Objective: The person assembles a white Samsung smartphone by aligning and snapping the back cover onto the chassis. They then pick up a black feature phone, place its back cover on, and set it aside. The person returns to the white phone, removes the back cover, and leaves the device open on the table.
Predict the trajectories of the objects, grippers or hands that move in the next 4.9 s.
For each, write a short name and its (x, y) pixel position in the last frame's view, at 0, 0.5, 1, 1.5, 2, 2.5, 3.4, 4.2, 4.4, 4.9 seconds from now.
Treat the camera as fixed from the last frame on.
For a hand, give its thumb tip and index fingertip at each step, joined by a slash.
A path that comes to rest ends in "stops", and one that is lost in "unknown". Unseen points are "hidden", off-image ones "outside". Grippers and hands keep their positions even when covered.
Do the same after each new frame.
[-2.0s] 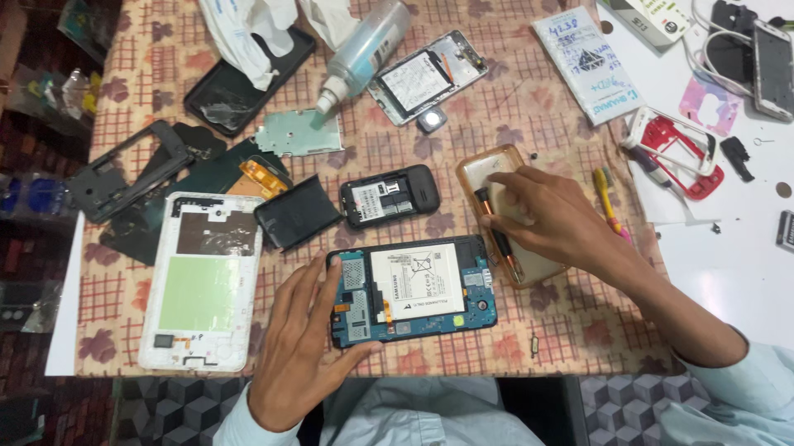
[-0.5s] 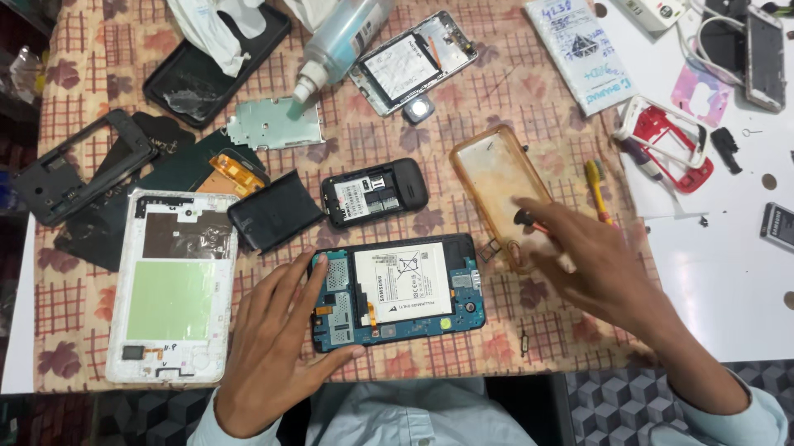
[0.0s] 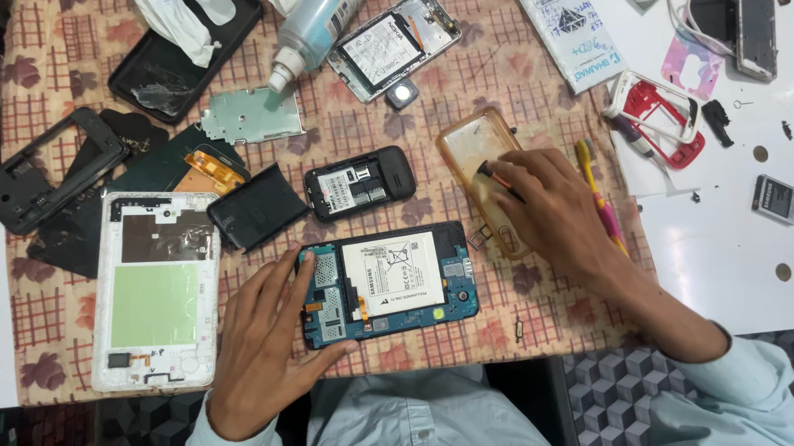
black and orange screwdriver: (506, 185) (510, 207) stops
blue circuit board: (395, 322) (395, 322) (395, 322) (394, 336) (382, 338) (296, 374) (209, 324) (213, 324) (209, 328) (317, 386)
left hand: (350, 350)/(306, 256) (349, 352)/(311, 260) (346, 354)/(307, 264) (341, 367)/(312, 265) (317, 368)/(298, 255) (230, 418)/(131, 314) (166, 375)/(24, 286) (168, 373)/(39, 285) (167, 379)/(28, 292) (261, 428)/(174, 326)
right hand: (497, 196)/(494, 165) (471, 334)/(436, 258) (474, 329)/(450, 259) (469, 346)/(454, 275) (459, 345)/(446, 285) (464, 355)/(443, 291) (421, 313)/(395, 238) (412, 311)/(383, 251) (424, 307)/(404, 244) (442, 395)/(407, 283)

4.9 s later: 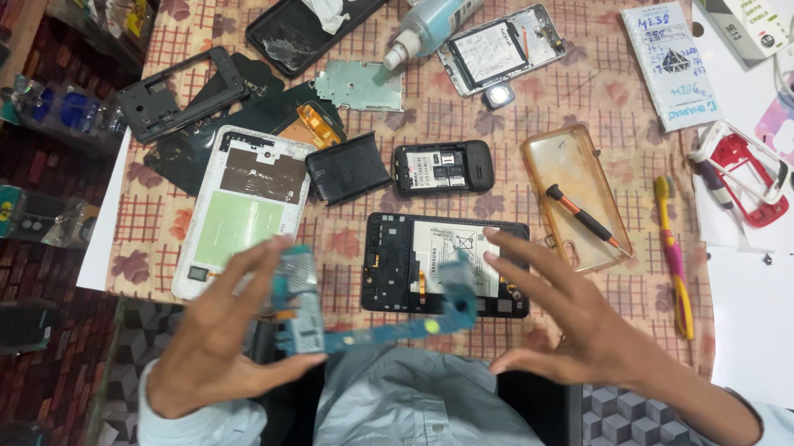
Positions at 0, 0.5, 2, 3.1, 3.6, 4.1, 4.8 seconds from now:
blue circuit board: (380, 334) (437, 333) (455, 305) (453, 304) (453, 305) (451, 302) (410, 291)
left hand: (319, 360)/(277, 242) (379, 349)/(380, 238) (397, 320)/(412, 217) (389, 317)/(402, 223) (390, 313)/(403, 225) (396, 308)/(397, 225) (390, 311)/(390, 291)
right hand: (495, 375)/(491, 260) (498, 352)/(492, 285) (517, 332)/(516, 267) (513, 325)/(510, 276) (510, 326)/(515, 292) (508, 330)/(506, 304) (423, 312)/(399, 254)

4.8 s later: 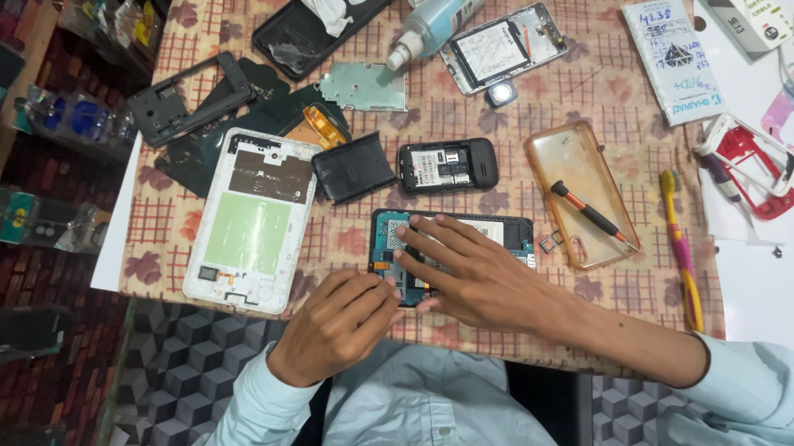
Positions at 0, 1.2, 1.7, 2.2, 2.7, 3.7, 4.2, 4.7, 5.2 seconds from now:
blue circuit board: (414, 292) (450, 302) (448, 298) (467, 305) (449, 302) stops
left hand: (395, 313)/(394, 293) (387, 315)/(401, 299) (465, 337)/(476, 321) (465, 345)/(471, 317) (409, 302)/(404, 247) (413, 295)/(420, 244) (421, 298)/(439, 254) (424, 298)/(440, 253) (317, 270)/(304, 229)
right hand: (428, 313)/(402, 256) (512, 330)/(510, 312) (528, 328)/(519, 300) (519, 317)/(523, 286) (515, 315)/(520, 285) (511, 310)/(515, 267) (516, 311)/(520, 275) (530, 324)/(531, 314) (534, 321)/(527, 304)

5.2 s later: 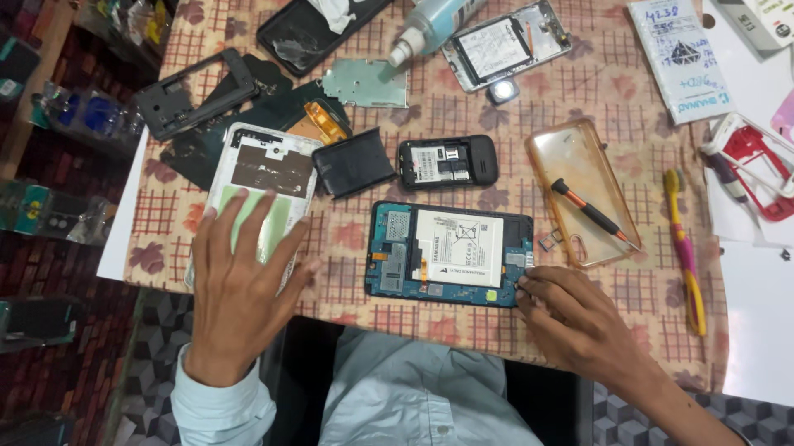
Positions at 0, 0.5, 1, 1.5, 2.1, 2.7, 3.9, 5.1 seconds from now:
white Samsung back cover: (257, 211) (257, 211) (257, 211) (257, 211) (257, 211) (255, 213) (224, 201) (460, 218)
left hand: (314, 262)/(302, 221) (381, 309)/(394, 287) (389, 309)/(397, 286) (396, 283)/(393, 220) (399, 286)/(401, 224) (302, 250)/(274, 177) (269, 280)/(154, 163) (349, 276)/(312, 74)
right hand: (531, 318)/(524, 301) (525, 326)/(523, 307) (518, 320)/(525, 298) (516, 319)/(522, 293) (512, 308)/(512, 272) (532, 305)/(534, 269) (522, 306)/(528, 274) (534, 325)/(526, 193)

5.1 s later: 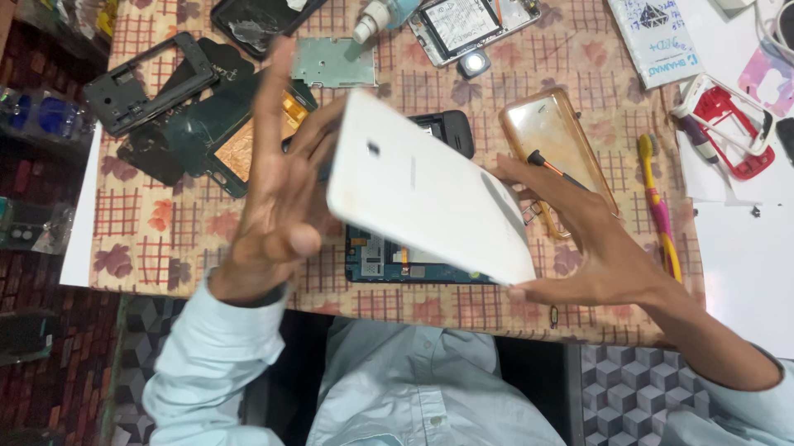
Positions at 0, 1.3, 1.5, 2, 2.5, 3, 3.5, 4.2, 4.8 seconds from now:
white Samsung back cover: (431, 188) (428, 236) (427, 237) (430, 240) (437, 239) (437, 238) (437, 240) (437, 241) (428, 238)
left hand: (317, 251)/(271, 55) (359, 294)/(351, 203) (355, 295)/(351, 206) (374, 294)/(355, 205) (381, 298)/(384, 203) (383, 299)/(398, 203) (371, 307)/(390, 214) (378, 297)/(383, 225) (360, 286)/(384, 234)
right hand: (520, 295)/(502, 164) (499, 294)/(464, 195) (497, 295)/(464, 200) (495, 297)/(471, 211) (503, 298)/(473, 211) (513, 298)/(485, 213) (509, 299)/(488, 213) (491, 294)/(476, 220) (471, 288)/(458, 226)

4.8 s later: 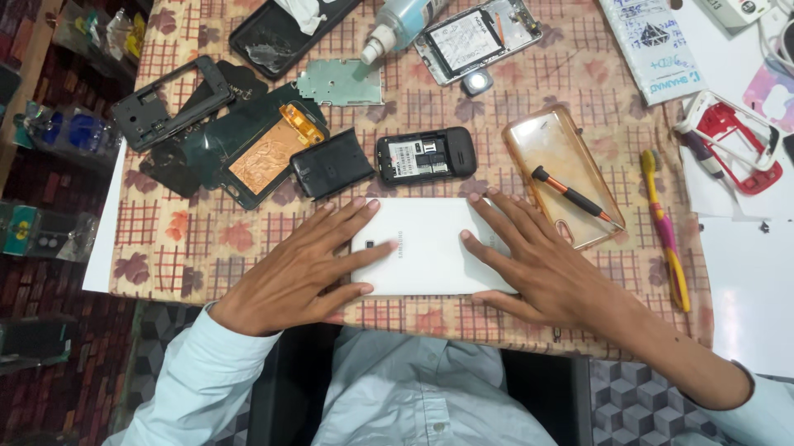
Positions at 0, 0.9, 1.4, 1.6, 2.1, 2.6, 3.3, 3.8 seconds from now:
white Samsung back cover: (434, 247) (436, 244) (437, 244) (436, 245) (437, 243) (437, 244) (440, 243) (437, 224)
left hand: (366, 292)/(391, 241) (373, 290)/(391, 276) (385, 301)/(412, 238) (385, 303)/(409, 242) (396, 305)/(420, 247) (394, 297)/(419, 249) (389, 299)/(435, 214) (382, 282)/(429, 186)
right hand: (477, 298)/(465, 234) (476, 299)/(465, 230) (476, 300)/(448, 245) (473, 298)/(445, 246) (476, 300)/(449, 245) (472, 303)/(444, 248) (499, 307)/(462, 217) (497, 294)/(469, 199)

